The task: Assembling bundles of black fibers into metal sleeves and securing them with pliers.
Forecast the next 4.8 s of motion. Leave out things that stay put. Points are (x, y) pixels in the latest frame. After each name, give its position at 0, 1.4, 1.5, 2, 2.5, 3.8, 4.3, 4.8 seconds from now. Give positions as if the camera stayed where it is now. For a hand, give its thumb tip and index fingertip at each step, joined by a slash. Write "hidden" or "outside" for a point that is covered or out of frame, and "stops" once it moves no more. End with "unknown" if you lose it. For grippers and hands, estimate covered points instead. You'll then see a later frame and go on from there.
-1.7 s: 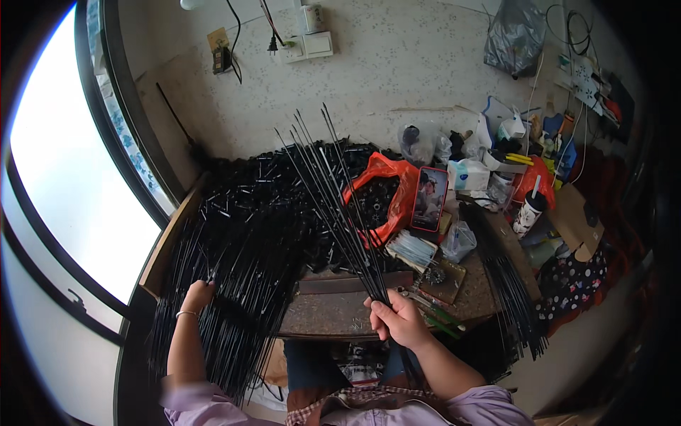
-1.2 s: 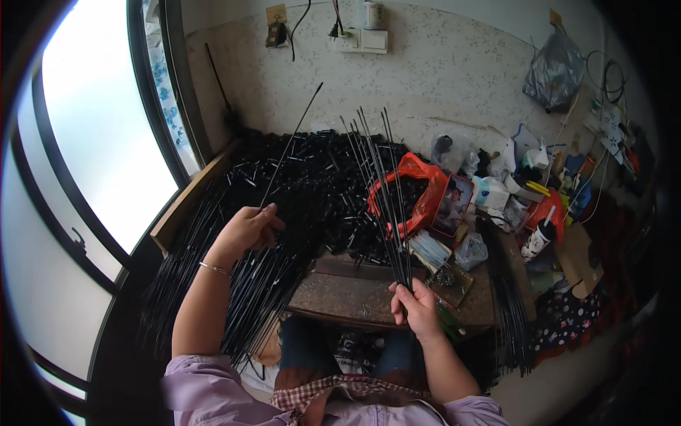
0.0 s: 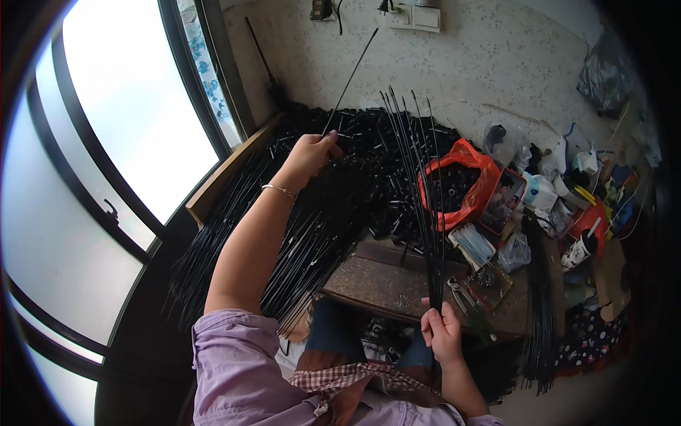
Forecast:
bundle of thin black ribs: (428, 213) (372, 204) (405, 217) (437, 283) (419, 291) (410, 286) stops
single thin black rib: (326, 128) (474, 191) hidden hidden hidden hidden hidden hidden
left hand: (336, 135)/(340, 155) (391, 225)/(394, 209) (418, 253)/(422, 235) (439, 307)/(448, 298) (413, 320)/(419, 303) (407, 328)/(424, 314) (402, 332)/(425, 326) (411, 331)/(430, 323)
right hand: (434, 308)/(424, 308) (473, 277)/(459, 289) (443, 278)/(432, 288) (456, 295)/(435, 298) (466, 228)/(442, 229) (413, 327)/(409, 311) (440, 262)/(428, 271) (436, 256)/(440, 249)

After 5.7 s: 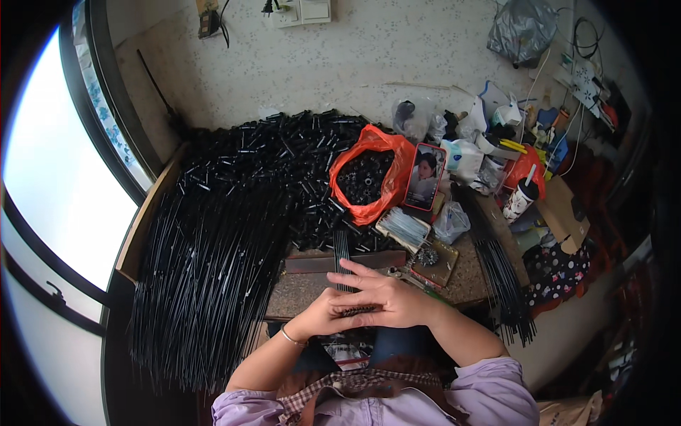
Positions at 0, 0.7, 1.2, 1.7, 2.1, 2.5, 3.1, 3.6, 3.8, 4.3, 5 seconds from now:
bundle of thin black ribs: (345, 290) (342, 268) (338, 286) (338, 293) (337, 295) (343, 290) (343, 302) stops
thin silver wire: hidden hidden (378, 286) (371, 304) (372, 304) hidden hidden hidden hidden hidden hidden
left hand: (367, 320)/(373, 306) (365, 303)/(373, 290) (369, 300)/(373, 289) (376, 319)/(377, 302) (372, 320)/(374, 301) (374, 322)/(374, 306) (340, 339)/(354, 307) (338, 337)/(351, 306) (336, 339)/(351, 307) (338, 349)/(350, 305) (338, 343)/(351, 307)
right hand: (353, 323)/(337, 297) (404, 230)/(405, 227) (396, 293)/(384, 284) (384, 306)/(374, 297) (384, 302)/(376, 298) (372, 308)/(353, 302) (408, 229)/(410, 226) (365, 255)/(363, 252) (366, 258)/(363, 256) (360, 256)/(356, 254) (377, 263)/(369, 261)

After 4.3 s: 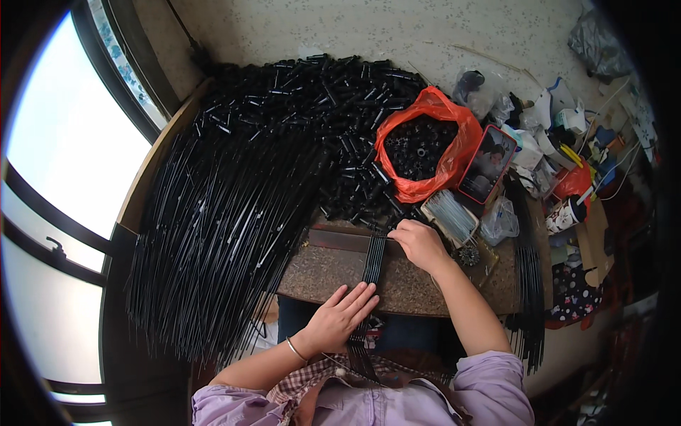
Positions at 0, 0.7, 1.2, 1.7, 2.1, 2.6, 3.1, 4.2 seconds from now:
right hand: (398, 238)/(393, 235) (415, 250)/(407, 246) (409, 240)/(405, 237) (392, 233)/(393, 228) (454, 226)/(459, 223) (408, 242)/(404, 238) stops

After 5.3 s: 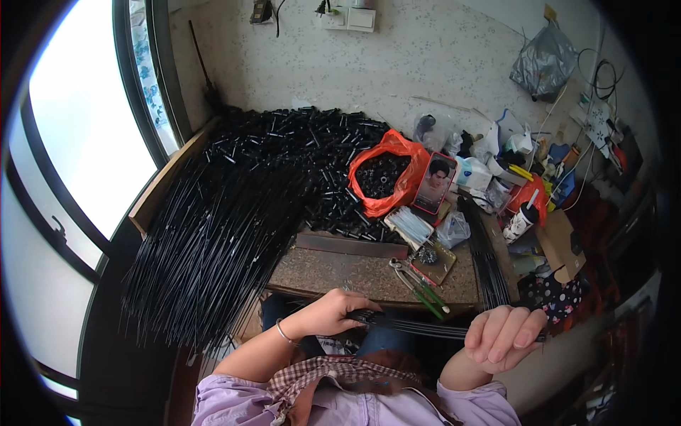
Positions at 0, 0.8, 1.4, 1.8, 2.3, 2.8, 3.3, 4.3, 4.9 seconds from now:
bundle of thin black ribs: (426, 328) (412, 272) (360, 329) (356, 326) (355, 333) (352, 341) (354, 346) (343, 359) (342, 356)
long black sleeve: hidden hidden hidden hidden hidden hidden (321, 244) (314, 291) (310, 290)
left hand: (367, 329)/(375, 312) (376, 315)/(384, 289) (357, 262)/(371, 239) (316, 189)/(315, 186) (321, 201)/(323, 198) (304, 227)/(304, 224) (329, 246)/(326, 241) (332, 301)/(336, 292) (331, 299)/(333, 289)
right hand: (543, 339)/(513, 327) (428, 258)/(411, 251) (372, 289)/(363, 289) (367, 284)/(360, 285) (364, 290)/(356, 291) (364, 285)/(359, 286) (375, 291)/(373, 291) (355, 302)/(358, 297) (347, 302)/(352, 297)

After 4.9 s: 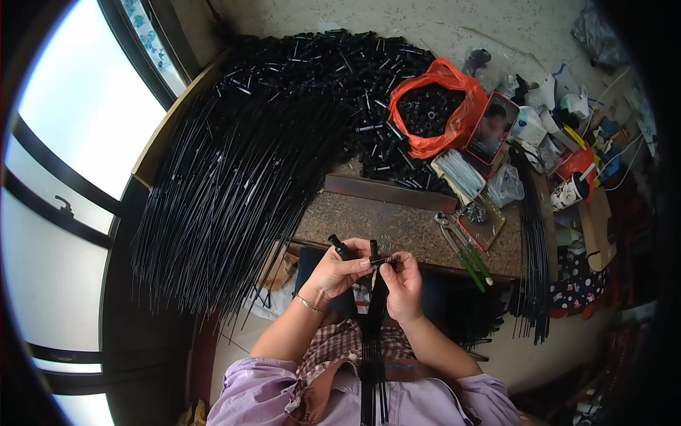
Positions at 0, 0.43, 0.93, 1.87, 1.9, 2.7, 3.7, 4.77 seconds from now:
short black sleeve: (375, 251) (375, 250) (376, 254) (380, 267) (379, 271) (394, 254) hidden hidden
long black sleeve: (340, 248) (352, 264) (350, 260) (354, 258) (354, 259) (361, 230) (396, 234) (382, 225)
left hand: (366, 261)/(369, 247) (375, 272)/(373, 250) (372, 267)/(372, 255) (373, 284)/(373, 274) (372, 286)/(372, 276) (387, 249)/(393, 243) (397, 243)/(403, 228) (388, 234)/(390, 227)
right hand: (385, 265)/(390, 259) (383, 262)/(388, 256) (385, 265)/(373, 261) (390, 280)/(375, 276) (389, 282)/(374, 279) (398, 270)/(388, 269) (393, 270)/(388, 270) (390, 263)/(385, 263)

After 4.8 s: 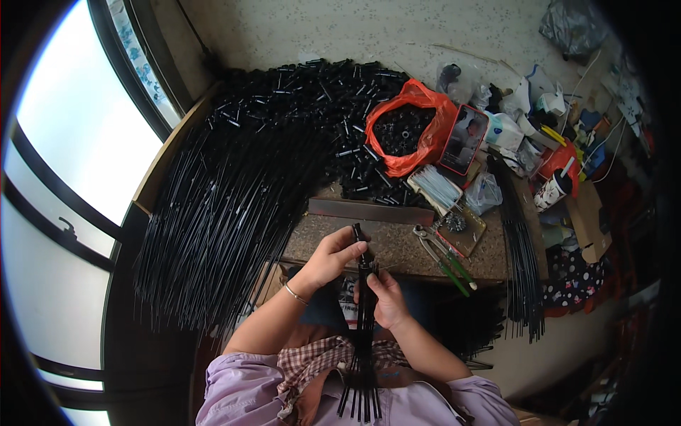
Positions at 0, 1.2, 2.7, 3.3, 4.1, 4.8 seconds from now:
bundle of thin black ribs: (364, 332) (356, 342) (358, 285) (356, 259) (323, 234) (347, 235)
green-handled pliers: (444, 260) (444, 260) (444, 260) (444, 260) (416, 266) (391, 319)
long black sleeve: (361, 240) (379, 300) hidden hidden hidden hidden
left hand: (366, 248)/(369, 242) (363, 311)/(364, 302) (370, 290)/(368, 262) (374, 271)/(376, 261) (370, 294)/(344, 189) (382, 307)/(374, 227)
right hand: (372, 275)/(368, 275) (380, 317)/(367, 305) (369, 284)/(379, 277) (372, 275)/(383, 272) (427, 310)/(426, 300) (399, 354)/(385, 338)

